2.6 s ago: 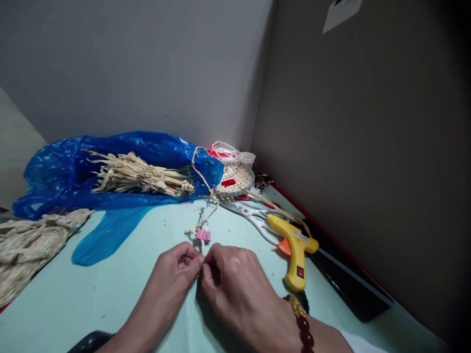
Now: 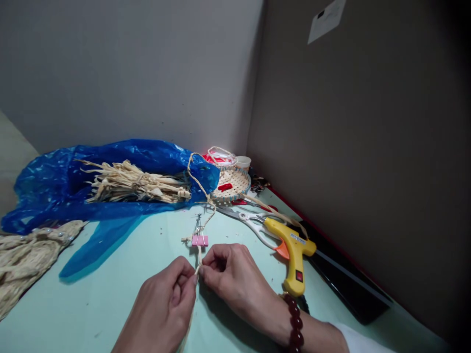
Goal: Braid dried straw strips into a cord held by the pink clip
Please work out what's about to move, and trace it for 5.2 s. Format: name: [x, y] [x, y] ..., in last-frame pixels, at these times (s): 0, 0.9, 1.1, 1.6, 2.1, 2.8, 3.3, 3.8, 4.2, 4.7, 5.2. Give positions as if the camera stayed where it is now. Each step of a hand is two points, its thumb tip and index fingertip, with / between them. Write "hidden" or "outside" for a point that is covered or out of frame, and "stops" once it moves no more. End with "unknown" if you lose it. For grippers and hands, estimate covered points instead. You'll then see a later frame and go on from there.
dried straw strip: [274, 211] [274, 211] [274, 211] [274, 211] [274, 211] [274, 211] [257, 202] [258, 258] [232, 287] [235, 297] [230, 291]
left hand: [198, 274]/[191, 294] [196, 276]/[198, 276] [201, 260]/[200, 265] [210, 273]/[198, 291] [210, 268]/[202, 281] [205, 270]/[195, 281] unknown
right hand: [207, 271]/[205, 279] [200, 273]/[200, 282] [203, 273]/[204, 280] [214, 273]/[205, 265] [216, 274]/[211, 275] [217, 287]/[209, 283] [267, 202]/[263, 203] [235, 221]/[235, 228] [208, 263]/[218, 264] [206, 273]/[214, 268] [216, 254]/[221, 259]

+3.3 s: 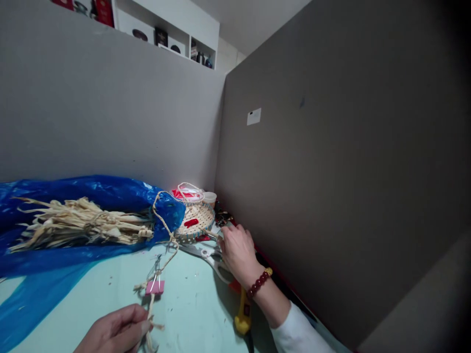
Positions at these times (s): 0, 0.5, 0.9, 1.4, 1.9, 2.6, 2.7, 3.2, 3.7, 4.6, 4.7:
braided straw cord: [151, 317] [151, 317] [149, 323] [148, 329] [148, 321] [147, 327] [146, 327] [151, 327] [148, 325] [151, 327] [151, 328]
dried straw strip: [218, 238] [206, 295] [178, 332] [182, 345] [178, 340] [156, 328] outside outside outside outside outside
right hand: [225, 237]/[223, 239] [188, 260]/[188, 268] [157, 308]/[168, 308] [155, 322]/[165, 316] [168, 299]/[173, 303] [160, 325]/[163, 332] [157, 325]/[164, 335] [163, 318]/[166, 331] [162, 322]/[161, 332] [160, 328]/[164, 337] [160, 327]/[164, 337]

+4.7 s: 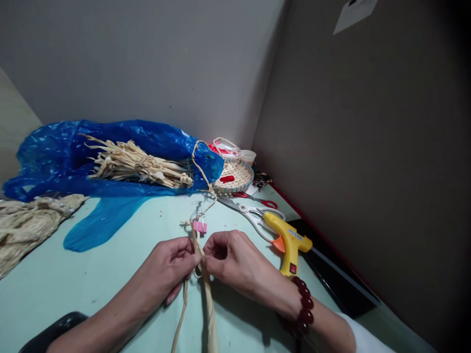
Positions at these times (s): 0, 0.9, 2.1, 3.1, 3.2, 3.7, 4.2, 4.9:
braided straw cord: [198, 258] [193, 253] [185, 253] [195, 248] [195, 248] [198, 250] stops
dried straw strip: [208, 294] [199, 308] [203, 307] [214, 297] [215, 296] [214, 297] stops
right hand: [207, 260]/[210, 268] [198, 270]/[202, 273] [183, 248]/[181, 253] [217, 256]/[218, 265] [216, 256]/[217, 262] [211, 251]/[208, 259] [215, 251]/[213, 262] [213, 245]/[207, 258]

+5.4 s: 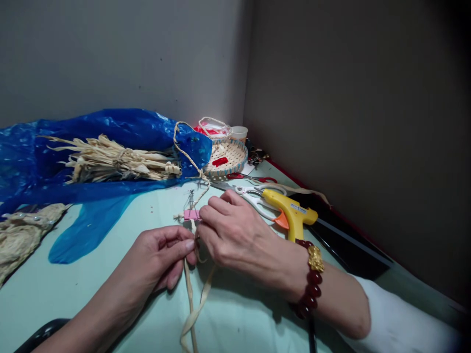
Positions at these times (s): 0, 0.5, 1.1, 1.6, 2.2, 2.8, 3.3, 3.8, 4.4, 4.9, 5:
dried straw strip: [204, 296] [193, 314] [189, 314] [189, 306] [181, 301] [178, 307] [198, 302] [191, 283] [210, 310] [209, 300] [208, 303]
left hand: [201, 239]/[196, 257] [206, 245]/[199, 258] [200, 243]/[198, 252] [195, 237]/[193, 246] [196, 245]/[196, 253] [189, 243]/[185, 262] [194, 245]/[192, 266] [186, 264]/[194, 260] [189, 252]/[187, 260] [196, 245]/[187, 253] [194, 245]/[189, 252]
right hand: [199, 229]/[208, 240] [204, 254]/[208, 265] [201, 256]/[200, 264] [197, 242]/[198, 242] [197, 242]/[192, 259] [194, 248]/[197, 255] [197, 250]/[200, 259] [198, 246]/[192, 259] [177, 254]/[192, 253] [176, 260]/[192, 256] [177, 262]/[193, 256]

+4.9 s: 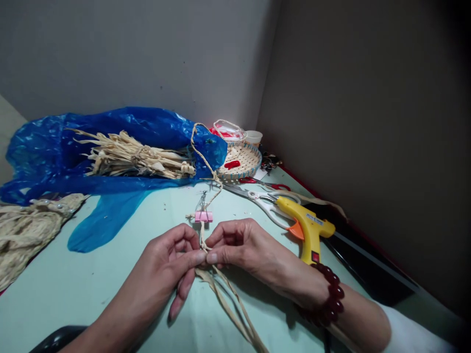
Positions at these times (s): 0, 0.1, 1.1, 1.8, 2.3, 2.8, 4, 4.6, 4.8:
dried straw strip: [224, 306] [223, 309] [220, 313] [203, 292] [204, 289] [194, 287] [171, 312] stops
dried straw strip: [318, 201] [318, 201] [318, 201] [318, 201] [288, 178] [290, 185] [222, 285] [216, 257] [215, 254]
left hand: [209, 247]/[200, 255] [208, 247]/[201, 253] [216, 253]/[203, 268] [217, 263]/[204, 264] [214, 251]/[204, 252] [212, 248]/[203, 252] [211, 246]/[207, 258] [211, 249]/[206, 258] [213, 250]/[206, 258]
right hand: [195, 261]/[208, 258] [196, 264]/[209, 258] [220, 255]/[223, 273] [216, 262]/[224, 271] [304, 182]/[299, 189] [308, 185]/[301, 193] [233, 277]/[235, 272] [219, 255]/[234, 278] [224, 258]/[232, 279]

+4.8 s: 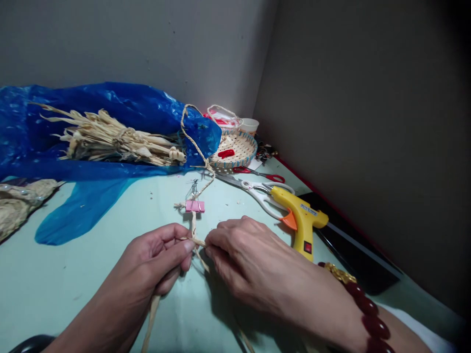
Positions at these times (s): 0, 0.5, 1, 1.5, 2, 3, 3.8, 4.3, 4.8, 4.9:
dried straw strip: [153, 312] [153, 315] [148, 322] [150, 323] [155, 318] [147, 351] outside [191, 336] [202, 315] [203, 320]
dried straw strip: [204, 245] [203, 247] [195, 254] [190, 277] [185, 303] [191, 320] [190, 329] [185, 262] [167, 322] [164, 322]
left hand: [201, 241]/[194, 249] [203, 242]/[193, 256] [203, 245]/[192, 253] [203, 242]/[194, 245] [201, 240]/[193, 247] [192, 243]/[193, 246] [192, 270]/[197, 277] unknown
right hand: [213, 249]/[221, 271] [221, 262]/[219, 271] [192, 274]/[199, 291] [175, 289]/[184, 292] [192, 246]/[191, 256] [191, 255]/[195, 258] [192, 252]/[185, 262] [191, 255]/[194, 258] [208, 256]/[197, 266] [211, 254]/[200, 266]

